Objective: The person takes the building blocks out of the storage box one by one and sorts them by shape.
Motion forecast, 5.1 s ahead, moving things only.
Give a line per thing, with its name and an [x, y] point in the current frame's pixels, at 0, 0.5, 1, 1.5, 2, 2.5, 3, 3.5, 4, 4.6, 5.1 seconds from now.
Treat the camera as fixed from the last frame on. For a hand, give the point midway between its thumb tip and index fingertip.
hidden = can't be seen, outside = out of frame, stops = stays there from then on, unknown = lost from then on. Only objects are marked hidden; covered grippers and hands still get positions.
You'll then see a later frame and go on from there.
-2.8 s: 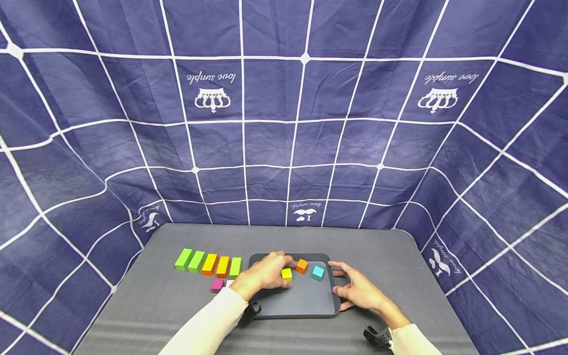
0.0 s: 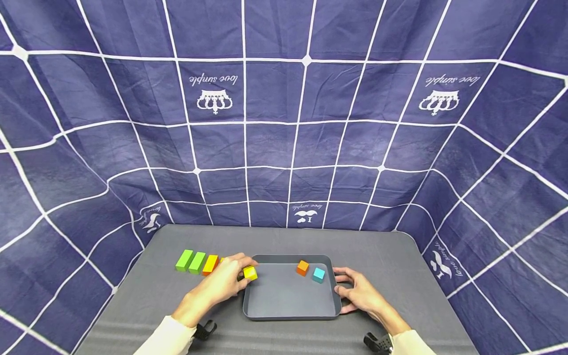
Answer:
yellow cube block: [250, 273] [239, 272] [225, 271] [212, 273] [205, 277] [204, 281] stops
left hand: [249, 277] [236, 275] [222, 275] [209, 277] [201, 281] [200, 285] [200, 287] [202, 283] [221, 272] [263, 268] [289, 268]

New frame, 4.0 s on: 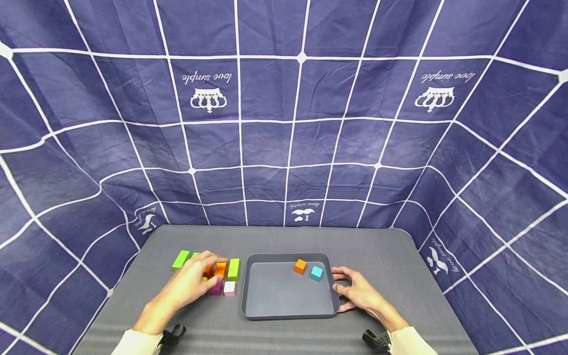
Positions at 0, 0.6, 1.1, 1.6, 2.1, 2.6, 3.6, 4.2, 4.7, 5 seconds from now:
orange cube block: [300, 266] [300, 266] [300, 266] [300, 266] [300, 268] [301, 271] [290, 269] [270, 269] [254, 268] [242, 269]
left hand: [218, 273] [260, 268] [287, 268] [302, 271] [300, 274] [299, 274] [288, 272] [268, 271] [250, 272] [239, 273]

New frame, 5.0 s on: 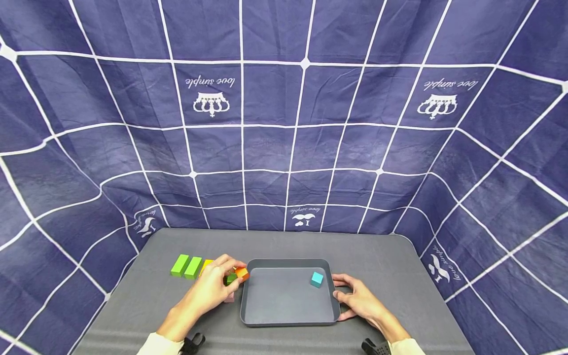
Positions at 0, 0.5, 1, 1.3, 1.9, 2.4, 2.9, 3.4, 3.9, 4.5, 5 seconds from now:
orange cube block: [242, 274] [223, 274] [202, 275] [191, 276] [184, 284] stops
left hand: [239, 279] [220, 277] [197, 278] [186, 280] [178, 288] [179, 289] [178, 283] [198, 271] [233, 268] [274, 275] [297, 281]

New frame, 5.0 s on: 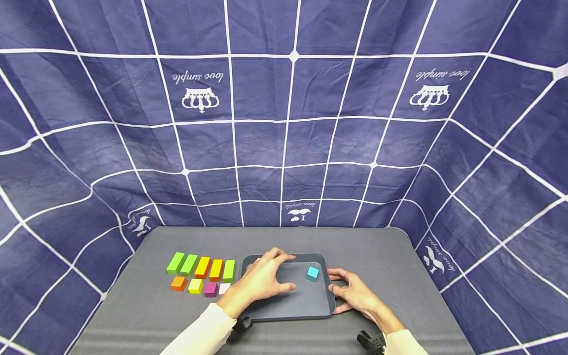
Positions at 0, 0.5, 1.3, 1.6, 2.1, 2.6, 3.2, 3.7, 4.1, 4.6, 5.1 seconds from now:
light blue cube block: [312, 273] [312, 273] [311, 275] [309, 274] [294, 271] [257, 269] [226, 270] [200, 266] [187, 266] [177, 268] [169, 271]
left hand: [291, 277] [312, 279] [313, 281] [311, 278] [295, 276] [257, 275] [224, 275] [197, 269] [184, 268] [174, 270] [164, 273]

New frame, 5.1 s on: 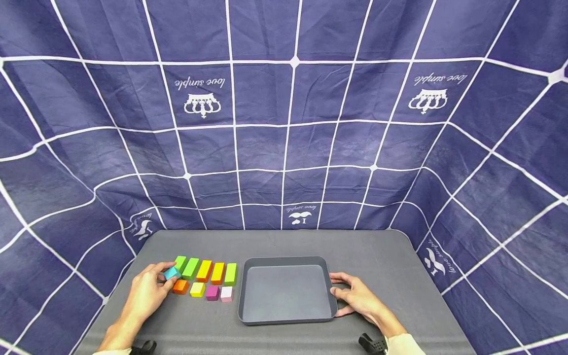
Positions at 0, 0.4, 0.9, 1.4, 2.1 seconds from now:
light blue cube block: [171, 274] [166, 277] [166, 282] stops
left hand: [166, 276] [162, 279] [162, 286] stops

